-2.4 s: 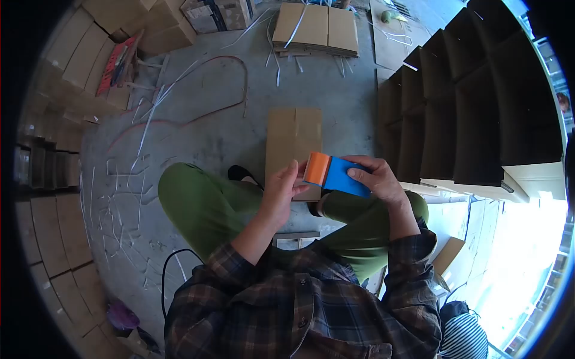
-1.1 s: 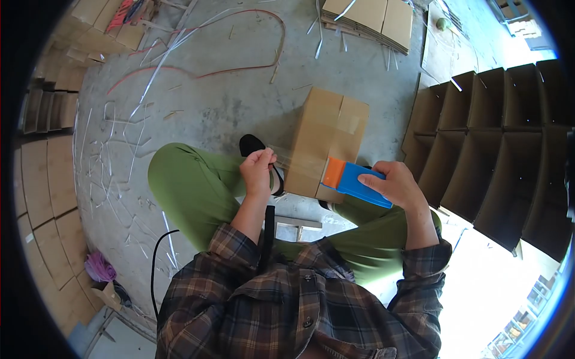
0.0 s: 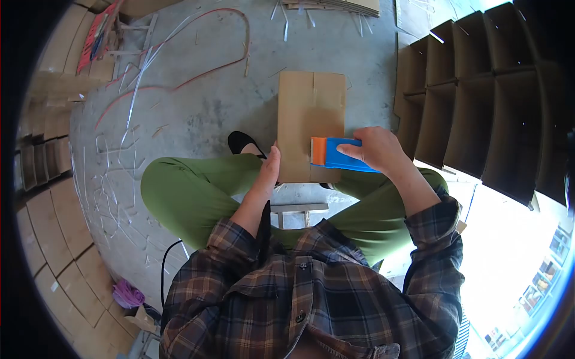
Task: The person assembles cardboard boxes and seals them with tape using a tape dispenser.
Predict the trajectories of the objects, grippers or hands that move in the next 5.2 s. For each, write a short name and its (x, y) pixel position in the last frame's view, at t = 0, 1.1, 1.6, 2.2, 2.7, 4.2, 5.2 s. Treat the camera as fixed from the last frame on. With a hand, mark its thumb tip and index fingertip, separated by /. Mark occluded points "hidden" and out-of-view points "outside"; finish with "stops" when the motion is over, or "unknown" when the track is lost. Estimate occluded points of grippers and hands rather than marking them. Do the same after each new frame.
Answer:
blue and orange tape dispenser: (341, 153) (398, 160) (363, 151) (376, 133) (317, 83) (301, 143) (278, 135)
brown cardboard box: (311, 126) (320, 123) (317, 120) (313, 124) (294, 135) (279, 136) (285, 135)
left hand: (272, 144)/(283, 141) (317, 172)/(322, 124) (317, 171)/(322, 125) (314, 156)/(297, 117) (299, 156)/(310, 166) (213, 122)/(218, 126) (242, 124)/(244, 126)
right hand: (340, 147)/(361, 146) (403, 160)/(410, 157) (362, 147)/(374, 144) (351, 125)/(352, 124) (308, 96)/(312, 92) (308, 139)/(326, 139) (277, 128)/(300, 126)

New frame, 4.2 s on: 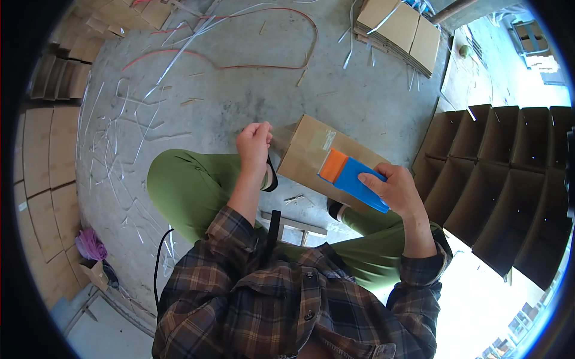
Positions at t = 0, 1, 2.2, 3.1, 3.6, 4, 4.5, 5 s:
blue and orange tape dispenser: (352, 178) (330, 161) (334, 161) (411, 206) (405, 199) (405, 200) (414, 204) (382, 184)
brown cardboard box: (334, 163) (324, 160) (335, 164) (353, 170) (359, 171) (359, 172) (360, 162) (353, 156)
left hand: (269, 122)/(272, 128) (285, 132)/(284, 134) (302, 135)/(298, 119) (305, 137)/(301, 123) (302, 139)/(296, 113) (384, 201)/(406, 171) (372, 191)/(399, 166) (370, 190)/(398, 163)
right hand: (361, 177)/(372, 181) (334, 156)/(352, 161) (333, 154)/(353, 163) (418, 207)/(423, 208) (408, 199)/(414, 202) (409, 200)/(415, 199) (419, 206)/(422, 205) (384, 183)/(392, 186)

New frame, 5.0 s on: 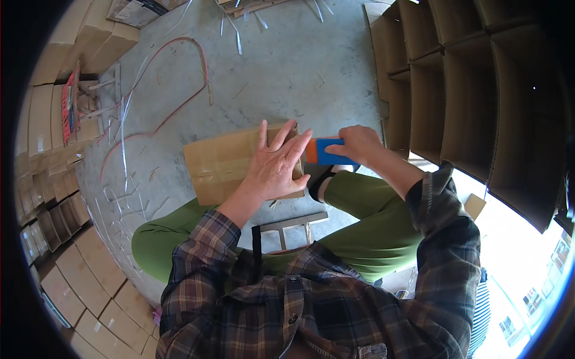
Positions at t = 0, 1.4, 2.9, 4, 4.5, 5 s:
blue and orange tape dispenser: (329, 152) (334, 155) (334, 149) (399, 144) (377, 163) (436, 233)
brown cardboard box: (243, 165) (235, 168) (251, 172) (254, 101) (102, 15) (207, 122)
left hand: (305, 176)/(311, 129) (262, 158)/(241, 129) (218, 190)/(231, 173) (205, 143)/(219, 132) (53, 174)/(69, 129) (160, 161)/(173, 145)
right hand: (328, 151)/(345, 145) (300, 155)/(279, 124) (301, 164)/(278, 147) (360, 133)/(356, 113) (326, 158)/(326, 149) (442, 236)/(454, 214)

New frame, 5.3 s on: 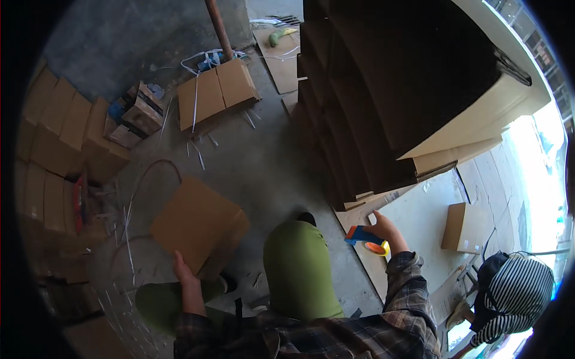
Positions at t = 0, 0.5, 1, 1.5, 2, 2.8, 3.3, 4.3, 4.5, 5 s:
blue and orange tape dispenser: (368, 239) (360, 217) (357, 191) (355, 164) (343, 145) (387, 237) (362, 243) (301, 182) stops
brown cardboard box: (198, 226) (205, 226) (209, 225) (209, 223) (211, 223) (331, 181) (374, 164) stops
stack of open cardboard boxes: (400, 99) (381, 90) (369, 69) (360, 57) (355, 56) (345, 56) stops
white plastic strap: (196, 101) (196, 101) (196, 101) (196, 101) (196, 101) (196, 101) (196, 101) (175, 96) (195, 103) (195, 103)
left hand: (173, 250)/(180, 245) (182, 249)/(187, 245) (184, 248)/(190, 245) (184, 248)/(190, 244) (185, 248)/(191, 245) (291, 183)/(298, 185) (298, 178)/(299, 177) (163, 120)/(157, 124) (178, 136)/(171, 140) (211, 129)/(207, 135)
right hand: (363, 229)/(374, 211) (355, 205)/(363, 200) (351, 178)/(361, 173) (347, 152)/(351, 148) (337, 133)/(339, 129) (392, 229)/(396, 226) (367, 237)/(368, 235) (306, 176)/(310, 175) (300, 174)/(303, 174) (302, 178)/(306, 176)

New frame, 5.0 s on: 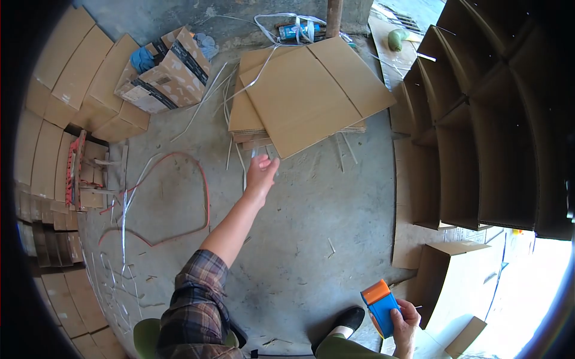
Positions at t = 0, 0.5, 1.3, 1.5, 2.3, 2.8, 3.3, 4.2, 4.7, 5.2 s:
blue and orange tape dispenser: (382, 308) (381, 321) outside outside outside outside outside outside outside outside
brown cardboard box: (314, 94) (322, 116) outside (271, 344) (264, 337) (276, 326) (271, 347) (265, 346) (263, 340) (258, 346)
left hand: (278, 159)/(268, 157) (258, 158)/(260, 161) unknown
right hand: (393, 308)/(395, 302) (397, 323)/(397, 308) outside outside outside (261, 357)/(286, 353) outside outside stops

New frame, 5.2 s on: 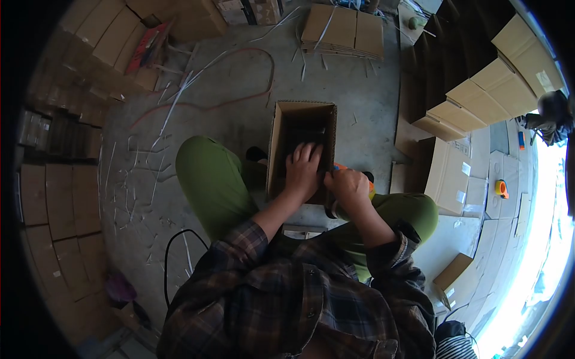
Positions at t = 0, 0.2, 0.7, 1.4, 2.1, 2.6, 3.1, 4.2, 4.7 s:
blue and orange tape dispenser: (361, 182) (360, 180) (360, 180) (363, 183) (373, 186) (364, 171) (365, 167) (363, 167) (344, 113)
left hand: (321, 170)/(319, 146) (324, 127)/(318, 95) (317, 159)/(315, 137) (317, 179)/(312, 179) (307, 146)/(311, 147) (309, 148)/(301, 136) (294, 150)/(281, 129) (310, 178)/(306, 150) unknown
right hand: (327, 174)/(338, 182) (327, 174)/(338, 182) (326, 174)/(338, 182) (325, 173)/(337, 183) (325, 171)/(342, 176) (314, 153)/(334, 158) (316, 156)/(336, 161) (317, 156)/(336, 163) (350, 105)/(348, 100)

